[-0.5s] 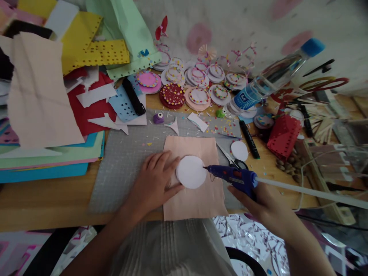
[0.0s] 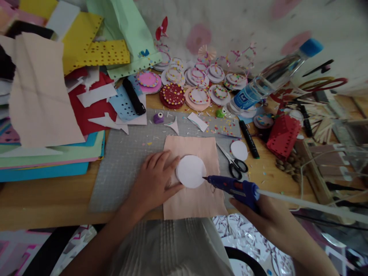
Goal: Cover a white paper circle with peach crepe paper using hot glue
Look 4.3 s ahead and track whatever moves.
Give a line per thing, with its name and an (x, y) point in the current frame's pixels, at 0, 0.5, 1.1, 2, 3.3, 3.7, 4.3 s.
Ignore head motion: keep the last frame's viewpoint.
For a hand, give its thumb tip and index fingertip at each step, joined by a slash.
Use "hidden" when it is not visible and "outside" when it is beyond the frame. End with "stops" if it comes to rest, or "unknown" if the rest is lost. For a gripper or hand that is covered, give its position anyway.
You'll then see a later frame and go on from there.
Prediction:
blue hot glue gun: (240, 189) (229, 196) (215, 186) (222, 166) (279, 177) (289, 178) (302, 184)
peach crepe paper sheet: (193, 177) (193, 177) (193, 177) (193, 177) (195, 182) (190, 175) (179, 173)
large white paper circle: (191, 171) (191, 171) (191, 171) (191, 171) (192, 172) (187, 165) (177, 163)
left hand: (182, 183)/(180, 158) (183, 189)/(178, 157) (182, 191)/(172, 152) (182, 190)/(172, 151) (182, 153)/(172, 153) (176, 145)/(171, 145) (162, 147)/(162, 140)
right hand: (232, 200)/(241, 208) (222, 206)/(221, 204) (208, 197)/(212, 200) (210, 174)/(222, 185) (271, 174)/(267, 184) (286, 185)/(287, 184) (201, 145)/(198, 141)

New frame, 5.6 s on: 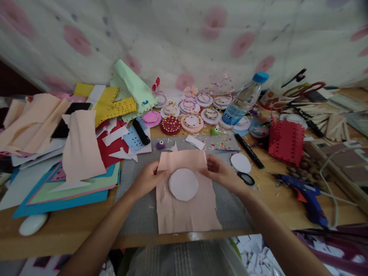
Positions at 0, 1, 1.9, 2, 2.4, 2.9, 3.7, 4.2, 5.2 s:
peach crepe paper sheet: (186, 192) (185, 194) (183, 196) (183, 196) (183, 198) (183, 199) (184, 205) (184, 208) (184, 210)
large white paper circle: (183, 185) (182, 186) (181, 185) (181, 185) (181, 188) (181, 188) (181, 189) (182, 192) (181, 195)
right hand: (199, 170)/(199, 165) (192, 168)/(187, 162) (186, 165)/(181, 163) (187, 164)/(181, 162) (185, 173)/(180, 161) (186, 172)/(180, 163) (199, 175)/(182, 173) (203, 184)/(187, 178) (204, 190)/(188, 187)

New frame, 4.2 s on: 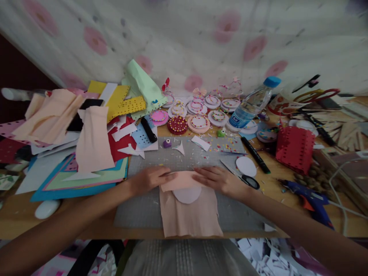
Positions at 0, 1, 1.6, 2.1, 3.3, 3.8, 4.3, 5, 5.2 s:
peach crepe paper sheet: (189, 205) (188, 207) (189, 211) (190, 207) (188, 210) (180, 210) (185, 210) (199, 210) (203, 204)
large white paper circle: (186, 189) (186, 193) (187, 195) (187, 193) (185, 198) (180, 198) (184, 198) (190, 195) (194, 193)
left hand: (166, 178)/(178, 177) (166, 182)/(184, 190) (178, 196)/(191, 178) (184, 208)/(195, 186) (168, 209)/(168, 198) (158, 233)/(164, 196) (167, 229)/(175, 218) (182, 200)/(195, 187) (184, 205)/(195, 186)
right hand: (207, 183)/(192, 177) (208, 190)/(192, 185) (216, 190)/(192, 186) (231, 187)/(206, 177) (266, 247)/(254, 225) (182, 221)/(183, 188) (198, 214)/(183, 188) (206, 176)/(207, 178) (206, 168)/(205, 169)

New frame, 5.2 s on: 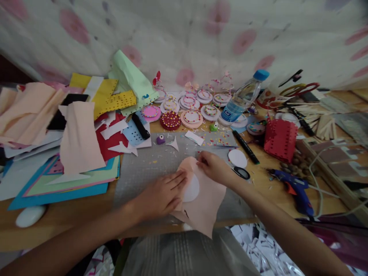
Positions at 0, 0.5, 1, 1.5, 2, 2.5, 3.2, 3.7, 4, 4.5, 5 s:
peach crepe paper sheet: (198, 198) (198, 197) (196, 202) (196, 203) (192, 202) (194, 198) (190, 203) (190, 204) (191, 203) (190, 204) (192, 206)
large white paper circle: (189, 188) (190, 188) (189, 190) hidden hidden hidden (189, 194) (189, 194) (190, 193) (190, 194) (191, 197)
left hand: (180, 200)/(190, 180) (178, 202)/(186, 183) (180, 205)/(186, 183) (180, 206)/(184, 186) (169, 213)/(178, 191) (164, 193)/(179, 182) (172, 193)/(180, 183) (175, 193)/(186, 183) (174, 193)/(190, 188) (171, 196)/(190, 185) (171, 194)/(190, 186)
right hand: (200, 163)/(198, 164) (188, 164)/(192, 166) (186, 170)/(192, 176) (185, 178)/(179, 174) (181, 189)/(172, 174) (168, 199)/(172, 176) (206, 191)/(196, 184) (206, 191)/(197, 186) (208, 194)/(197, 187) (200, 207)/(189, 182) (218, 216)/(203, 204)

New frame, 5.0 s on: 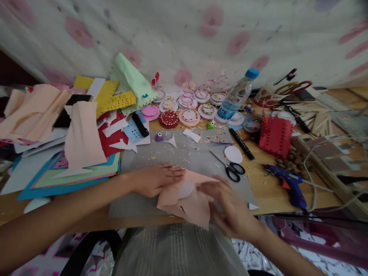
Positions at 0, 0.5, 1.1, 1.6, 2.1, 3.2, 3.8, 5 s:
peach crepe paper sheet: (187, 197) (189, 193) (188, 190) (189, 184) (189, 183) (189, 189) (183, 197) (180, 201)
large white paper circle: (186, 189) (188, 188) (188, 186) hidden hidden (188, 186) (182, 188) (178, 192)
left hand: (167, 187)/(186, 180) (175, 190)/(186, 176) (176, 192)/(187, 177) (176, 192)/(187, 179) (171, 190)/(179, 186) (172, 183)/(180, 181) (171, 177)/(183, 179) (159, 206)/(179, 181)
right hand: (211, 206)/(196, 194) (189, 219)/(185, 218) (190, 206)/(180, 196) (173, 192)/(172, 195) (176, 187)/(174, 190) (193, 193)/(194, 196) (191, 190)/(178, 182) (193, 199)/(175, 183)

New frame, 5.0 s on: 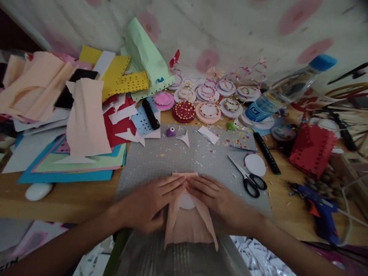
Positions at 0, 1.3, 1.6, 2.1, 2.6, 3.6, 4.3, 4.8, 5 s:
peach crepe paper sheet: (189, 211) (193, 214) (192, 211) (192, 204) (191, 202) (191, 201) (190, 199) (190, 205) (191, 204)
large white paper circle: (187, 200) (190, 215) (189, 213) hidden hidden hidden hidden hidden hidden
left hand: (165, 212)/(190, 189) (180, 223)/(190, 209) (179, 222)/(190, 209) (185, 211)/(189, 207) (182, 206)/(188, 203) (178, 214)/(191, 208) (190, 232)/(195, 205) (198, 240)/(197, 206) (205, 236)/(204, 202)
right hand: (203, 210)/(185, 188) (206, 226)/(196, 218) (205, 221)/(196, 217) (202, 214)/(199, 218) (205, 209)/(209, 214) (210, 216)/(199, 202) (207, 224)/(192, 208) (212, 229)/(201, 211) (261, 235)/(261, 218)

